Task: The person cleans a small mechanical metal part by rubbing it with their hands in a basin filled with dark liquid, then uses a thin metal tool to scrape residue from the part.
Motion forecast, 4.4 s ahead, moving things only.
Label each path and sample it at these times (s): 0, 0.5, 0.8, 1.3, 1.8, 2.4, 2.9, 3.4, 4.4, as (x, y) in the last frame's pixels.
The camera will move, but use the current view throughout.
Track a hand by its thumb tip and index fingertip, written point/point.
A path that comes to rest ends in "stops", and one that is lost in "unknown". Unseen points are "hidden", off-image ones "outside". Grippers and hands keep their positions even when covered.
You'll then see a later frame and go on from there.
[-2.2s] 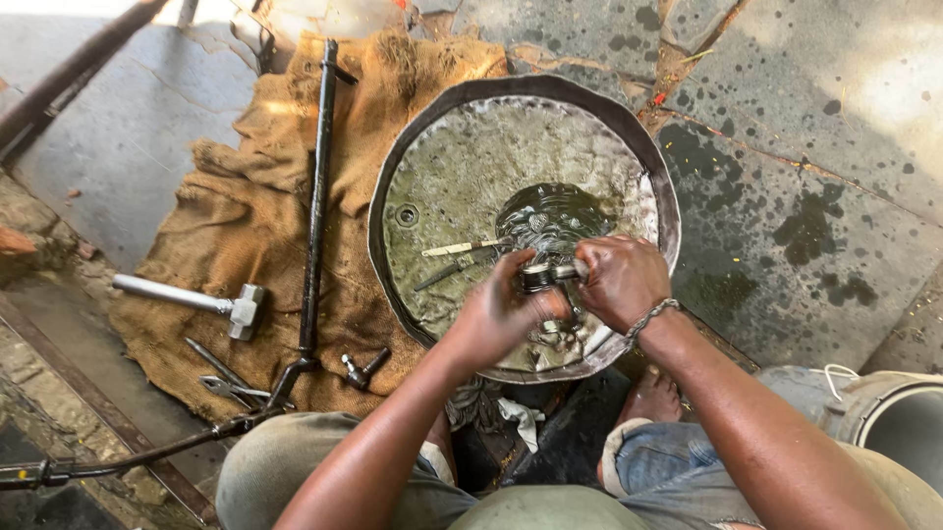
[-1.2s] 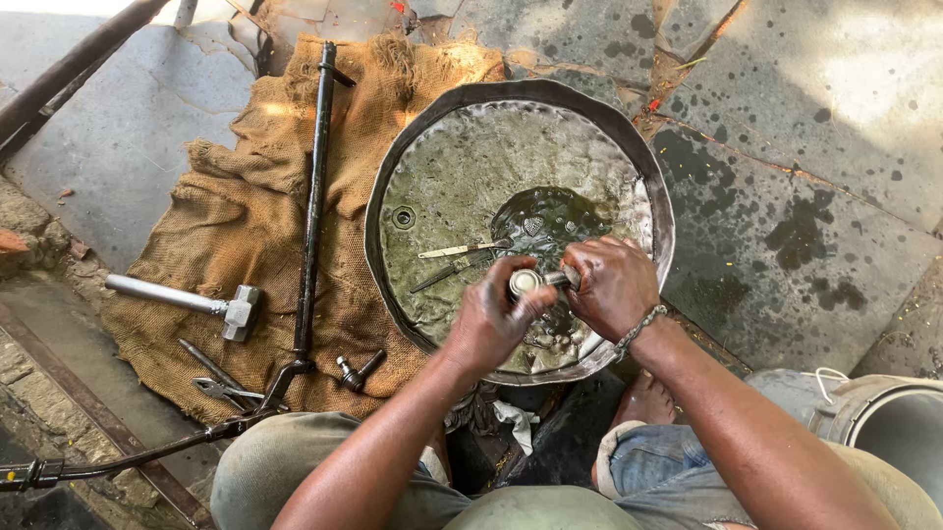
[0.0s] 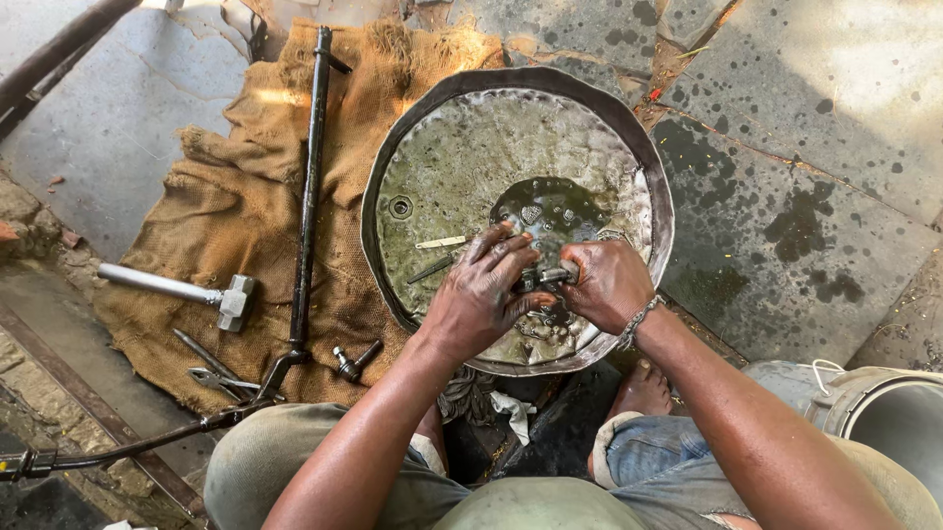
metal ball joint with threaded shank: (542, 277) (537, 270) (553, 272) (532, 289) (544, 277) (548, 273) (517, 300) (535, 277) (528, 278)
left hand: (550, 303)/(535, 252) (550, 292)/(528, 258) (554, 345)/(552, 262) (497, 238)/(501, 263) (541, 287)/(522, 265) (554, 347)/(547, 268) (484, 232)/(516, 282) (542, 300)/(519, 248) (538, 289)/(485, 211)

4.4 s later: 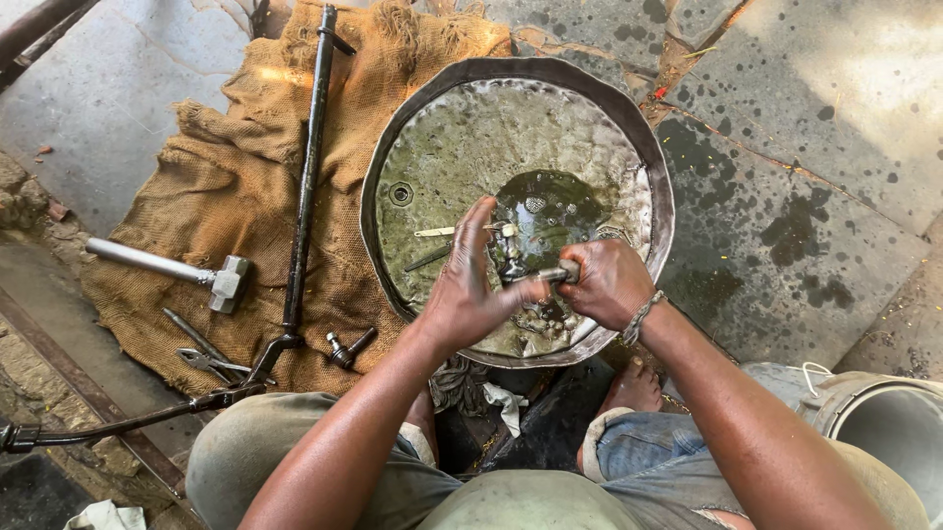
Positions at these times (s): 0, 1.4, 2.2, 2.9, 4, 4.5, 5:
metal ball joint with threaded shank: (530, 274) (545, 268) (537, 268) (529, 276) (503, 261) (514, 271) (515, 268)
left hand: (541, 285)/(491, 204) (546, 296)/(528, 250) (535, 268)/(524, 263) (543, 274)/(529, 278) (488, 226)/(500, 258) (487, 224)/(506, 268) (485, 225)/(512, 265)
right hand: (561, 285)/(571, 279) (568, 279)/(577, 278) (557, 274)/(574, 272) (559, 277)/(569, 277) (589, 239)/(562, 227) (556, 273)/(548, 251) (560, 268)/(549, 249)

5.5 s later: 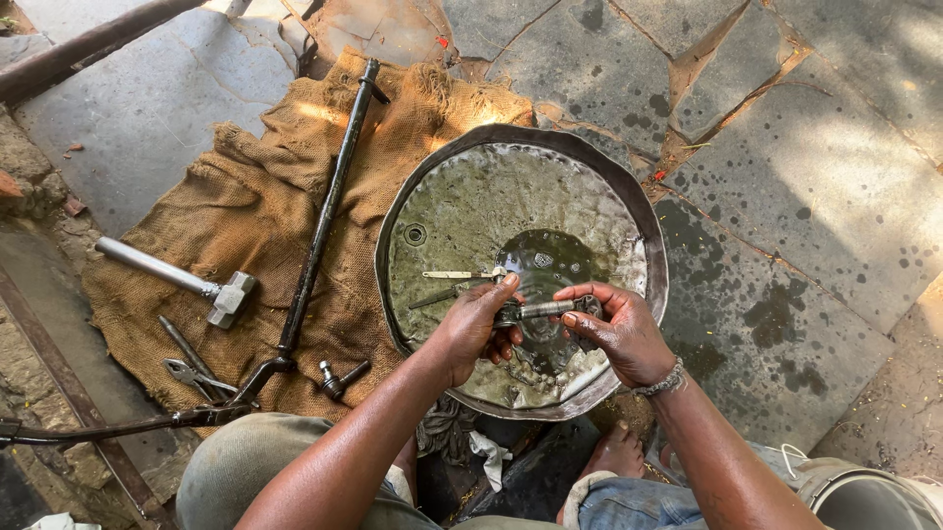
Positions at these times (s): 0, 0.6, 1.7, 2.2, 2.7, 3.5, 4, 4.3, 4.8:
metal ball joint with threaded shank: (526, 311) (522, 305) (527, 308) (530, 315) (528, 322) (529, 323) (528, 324) (520, 325) (508, 323)
small dark wet rag: (588, 309) (582, 324) (587, 322) (587, 322) (588, 320) (595, 324) (595, 328) (590, 329) (577, 330)
left hand: (511, 276)/(519, 303) (526, 300)/(518, 302) (533, 327)/(522, 313) (528, 332)/(519, 316) (530, 331)/(519, 321) (527, 349)/(520, 316) (534, 327)/(534, 312) (521, 315)/(513, 297) (515, 312)/(492, 286)

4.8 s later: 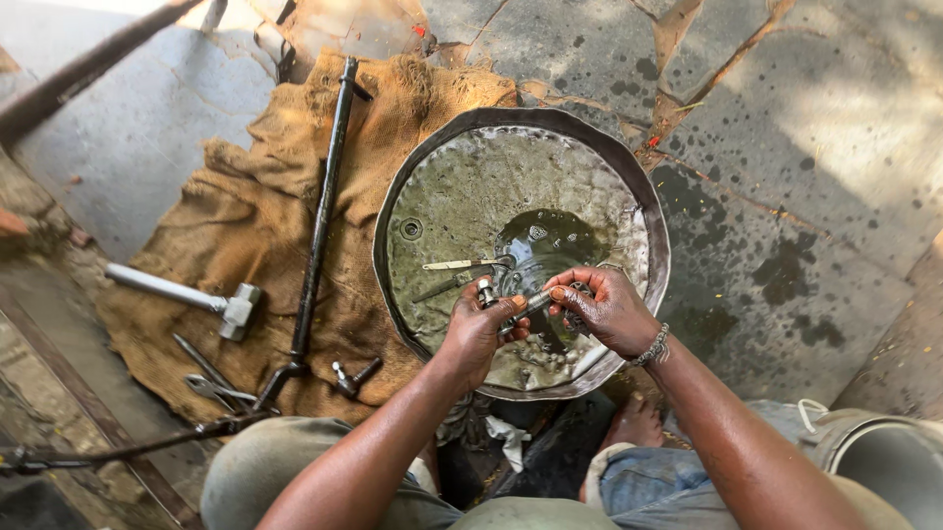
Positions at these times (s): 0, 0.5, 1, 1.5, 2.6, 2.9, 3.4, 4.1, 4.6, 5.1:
metal ball joint with threaded shank: (511, 311) (510, 315) (507, 311) (502, 316) (486, 302) (480, 300) (481, 308) (484, 316) (490, 320) (495, 314)
small dark wet rag: (579, 309) (574, 314) (569, 310) (567, 309) (550, 287) (546, 289) (543, 292) (543, 292) (544, 297) (553, 297)
left hand: (516, 300)/(493, 277) (514, 304)/(482, 286) (509, 300)/(477, 282) (503, 298)/(487, 291) (477, 296)/(467, 271) (481, 304)/(455, 263) (494, 311)/(469, 288) (507, 330)/(491, 308) (510, 332)/(497, 310) (499, 317)/(497, 304)
right hand: (554, 292)/(545, 293) (549, 296)/(542, 302) (549, 304)/(538, 292) (541, 307)/(538, 296) (527, 289)/(520, 276) (522, 292)/(517, 277) (520, 298)/(513, 279) (526, 298)/(514, 280) (526, 304)/(517, 283) (528, 301)/(524, 289)

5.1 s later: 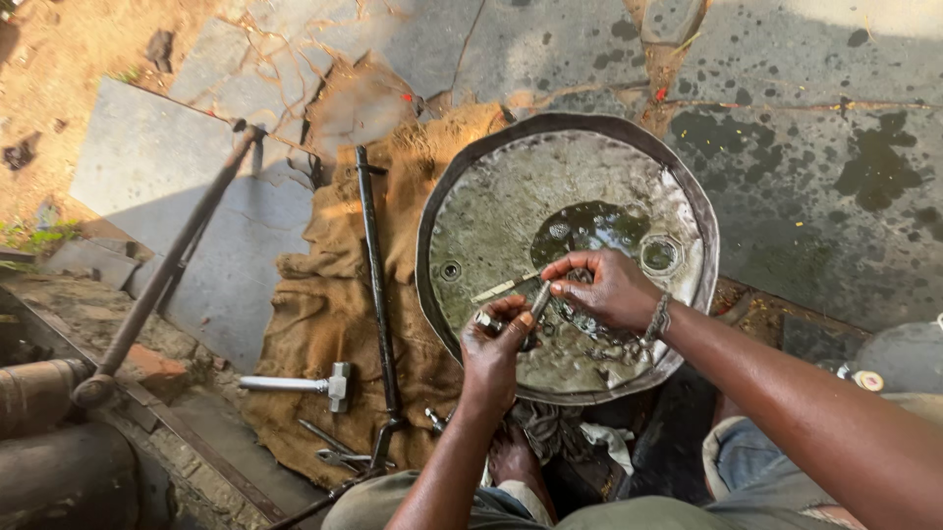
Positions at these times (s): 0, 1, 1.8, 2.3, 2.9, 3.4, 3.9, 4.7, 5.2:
metal ball joint with threaded shank: (526, 317) (491, 327) (477, 343) (496, 308) (505, 328) (515, 344) (513, 347) (516, 353) (523, 354)
small dark wet rag: (579, 278) hidden (628, 325) (628, 325) hidden hidden hidden hidden hidden
thin metal scraping tool: hidden hidden hidden hidden (542, 322) (542, 340) (542, 340) (555, 339) (560, 345)
left hand: (527, 318)/(523, 306) (485, 311)/(479, 308) (468, 326)/(469, 323) (491, 296)/(486, 294) (503, 324)/(481, 326) (509, 331)/(486, 342) (510, 330)/(486, 344) (521, 331)/(491, 347) (530, 331)/(498, 344)
right hand: (554, 291)/(549, 282) (632, 321)/(633, 318) (669, 205)/(673, 200) (598, 232)/(599, 234) (546, 327)/(550, 328) (545, 345)/(554, 346) (549, 347)/(555, 348) (555, 345)/(561, 348) (558, 352)/(564, 355)

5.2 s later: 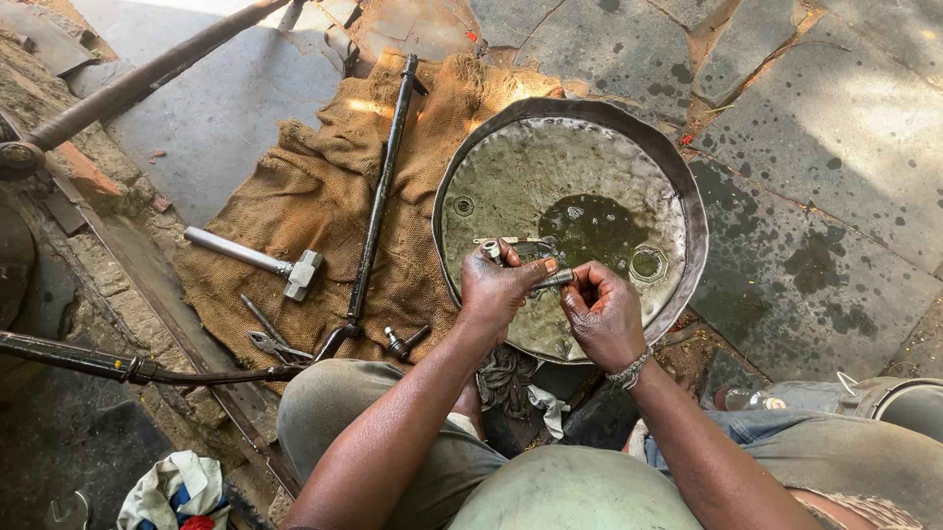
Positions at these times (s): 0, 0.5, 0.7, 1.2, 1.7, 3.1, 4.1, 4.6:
thin metal scraping tool: (567, 284) (572, 276) (579, 270) hidden hidden hidden (553, 254) (558, 257)
left hand: (549, 263)/(515, 263) (541, 256)/(518, 260) (535, 264)/(507, 247) (528, 258)/(520, 252) (535, 270)/(515, 250) (523, 277)/(514, 273) (547, 247)/(540, 269) (540, 246)/(536, 273)
right hand: (563, 289)/(566, 293) (568, 285)/(571, 286) (572, 280)/(574, 282) (586, 273)/(589, 275) (595, 266)/(596, 267) (320, 27)/(277, 17) (555, 260)/(559, 251) (563, 262)/(570, 261)

